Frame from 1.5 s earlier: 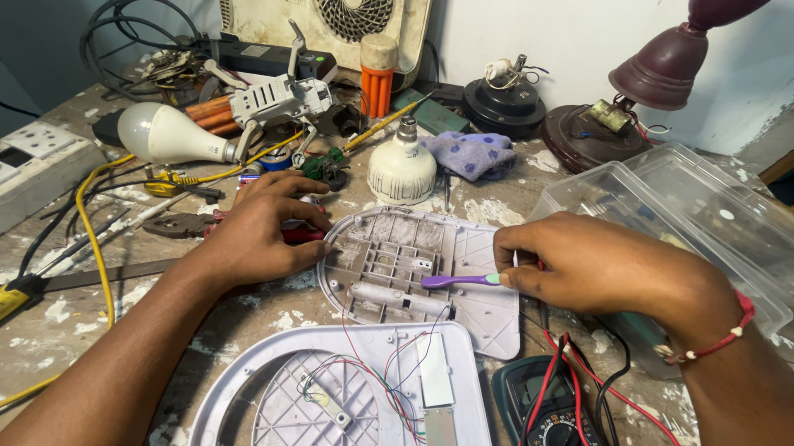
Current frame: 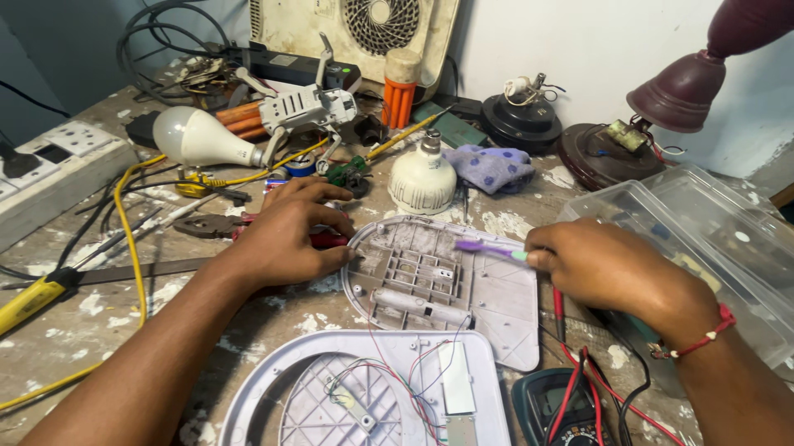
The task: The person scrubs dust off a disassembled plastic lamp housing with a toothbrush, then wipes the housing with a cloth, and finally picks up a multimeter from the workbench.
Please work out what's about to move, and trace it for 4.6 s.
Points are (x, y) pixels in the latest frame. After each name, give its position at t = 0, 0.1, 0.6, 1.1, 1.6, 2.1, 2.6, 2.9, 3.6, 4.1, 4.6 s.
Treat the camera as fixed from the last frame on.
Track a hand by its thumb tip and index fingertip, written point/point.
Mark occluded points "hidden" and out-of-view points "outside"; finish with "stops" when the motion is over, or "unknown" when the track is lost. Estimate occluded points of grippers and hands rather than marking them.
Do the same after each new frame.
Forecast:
purple toothbrush: (515, 254) (518, 236) (438, 240) (436, 220) (433, 241) (419, 229) (424, 248) (423, 252) (418, 256) (420, 257) (415, 249)
left hand: (342, 260)/(347, 240) (343, 260)/(348, 239) (357, 265)/(367, 241) stops
right hand: (528, 261)/(534, 258) (533, 245)/(547, 246) (447, 231)/(463, 231) (439, 213)/(452, 197) (431, 236)/(447, 222) (422, 225)/(437, 211) (428, 242)/(444, 231) (427, 248)/(440, 237) (426, 251)/(437, 240) (426, 252)/(438, 238) (423, 247)/(435, 233)

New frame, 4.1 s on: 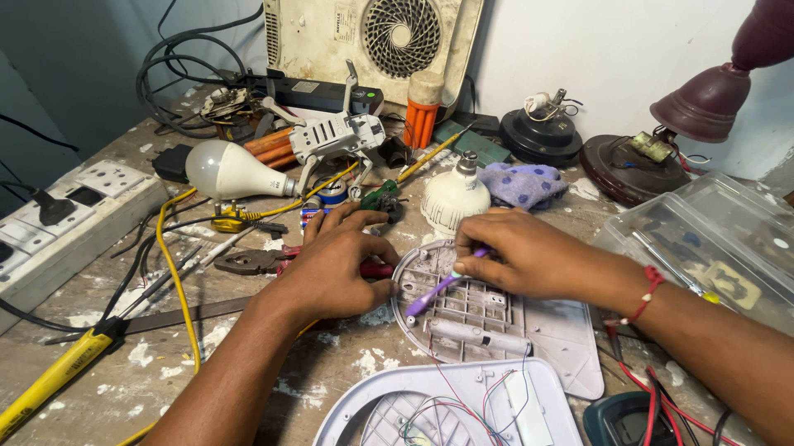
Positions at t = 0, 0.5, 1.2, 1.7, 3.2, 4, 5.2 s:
purple toothbrush: (453, 276) (447, 269) (473, 265) (440, 270) (451, 263) (478, 241) (437, 266)
left hand: (389, 294)/(396, 267) (390, 294)/(397, 266) (389, 294)/(396, 267) (389, 295)/(397, 269) (388, 293)/(396, 267) (401, 279)/(410, 261) (361, 298)/(371, 266)
right hand: (460, 271)/(469, 256) (457, 267)/(466, 251) (480, 258)/(489, 242) (450, 268)/(460, 249) (466, 266)/(475, 251) (494, 244)/(499, 229) (453, 268)/(457, 255)

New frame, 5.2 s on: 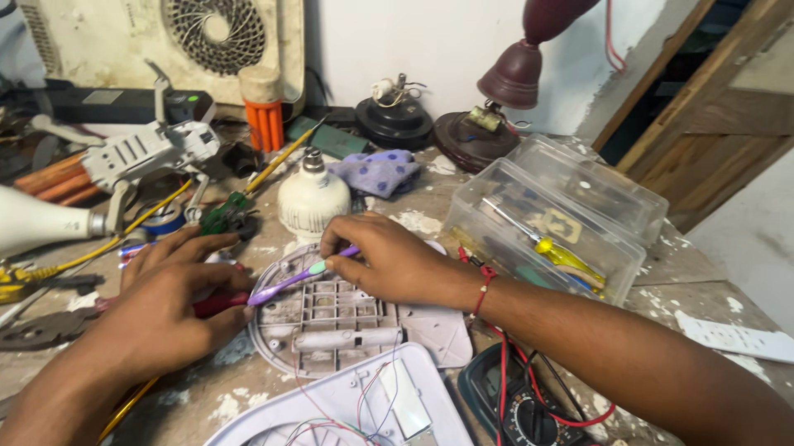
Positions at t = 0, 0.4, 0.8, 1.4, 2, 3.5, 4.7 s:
purple toothbrush: (315, 269) (324, 265) (335, 263) (335, 254) (349, 256) (349, 273) (335, 257)
left hand: (242, 322)/(248, 284) (259, 316)/(260, 282) (264, 309)/(270, 277) stops
right hand: (332, 267)/(333, 253) (340, 261)/(341, 250) (349, 260)/(351, 252) (351, 252)/(354, 241) (367, 257)/(364, 243) (370, 267)/(362, 259) (347, 254)/(335, 249)

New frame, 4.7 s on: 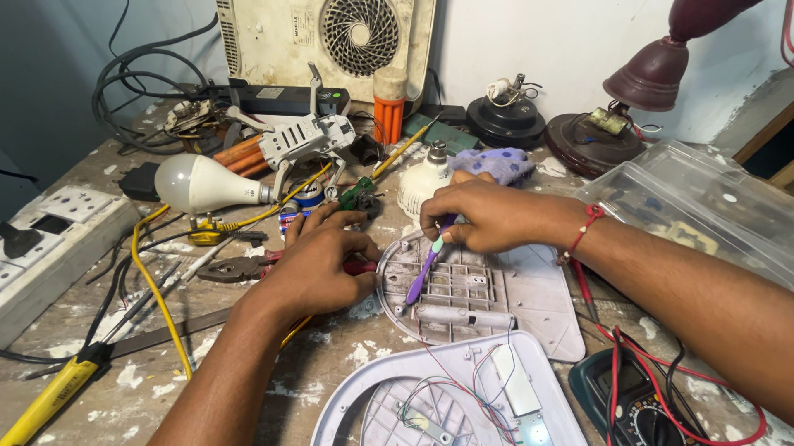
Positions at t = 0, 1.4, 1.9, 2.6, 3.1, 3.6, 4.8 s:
purple toothbrush: (435, 248) (511, 264) (508, 264) (474, 234) (471, 230) (475, 234) (542, 260)
right hand: (447, 246)/(436, 240) (527, 266)/(520, 257) (532, 273)/(526, 262) (498, 239)/(490, 225) (496, 236)/(490, 223) (497, 238)/(491, 228) (557, 269)/(554, 252)

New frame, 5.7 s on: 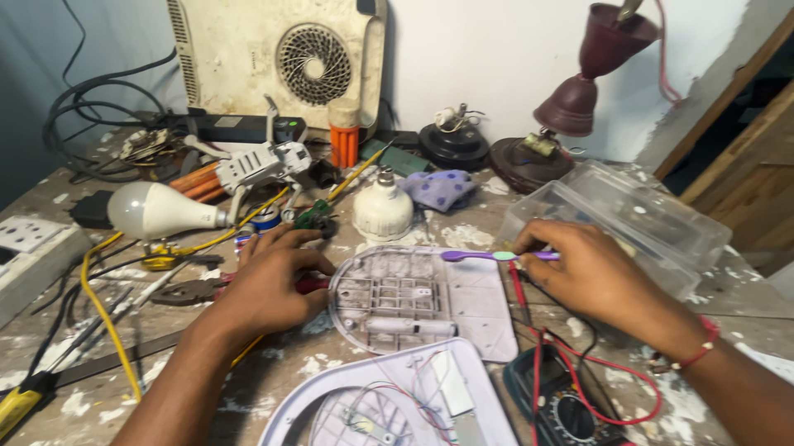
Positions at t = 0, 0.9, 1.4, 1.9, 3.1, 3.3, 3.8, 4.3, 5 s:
purple toothbrush: (501, 255) (441, 270) (383, 255) (389, 263) (440, 261) (456, 261) (500, 232) (448, 231) (263, 352)
left hand: (328, 302)/(334, 273) (353, 295)/(348, 260) (328, 288)/(325, 273) (333, 294)/(326, 277) (338, 273)/(337, 252) (346, 270)/(341, 260) (348, 260)/(340, 249) (420, 222)/(429, 243) (269, 312)/(257, 308)
right hand: (522, 264)/(520, 245) (439, 286)/(439, 274) (383, 400)/(368, 360) (378, 363)/(358, 310) (482, 270)/(452, 256) (502, 272)/(470, 253) (532, 248)/(525, 229) (460, 262)/(447, 245) (481, 258)/(480, 249)

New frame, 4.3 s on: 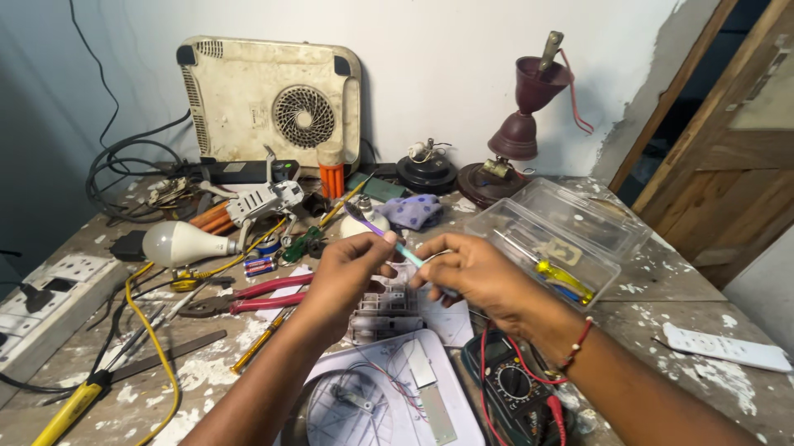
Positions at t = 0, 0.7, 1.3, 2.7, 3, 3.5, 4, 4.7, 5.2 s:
purple toothbrush: (392, 242) (267, 346) (265, 357) stops
purple polka-dot cloth: (412, 211) (412, 211) (407, 211) (448, 185) (371, 205) (353, 244) (386, 253) (365, 269) (392, 254)
left hand: (391, 239)/(402, 257) (272, 326)/(262, 323) (302, 244)/(286, 254) (344, 254)/(341, 258) (332, 231)/(355, 248) (353, 253)/(359, 241) (344, 295)/(336, 289) stops
right hand: (426, 270)/(417, 257) (452, 267)/(452, 260) (427, 226)/(433, 208) (471, 149)/(480, 151) (424, 161)/(424, 172) (354, 255)/(360, 236) (405, 272)/(392, 250) (407, 290)/(376, 285) (421, 266)/(402, 244)

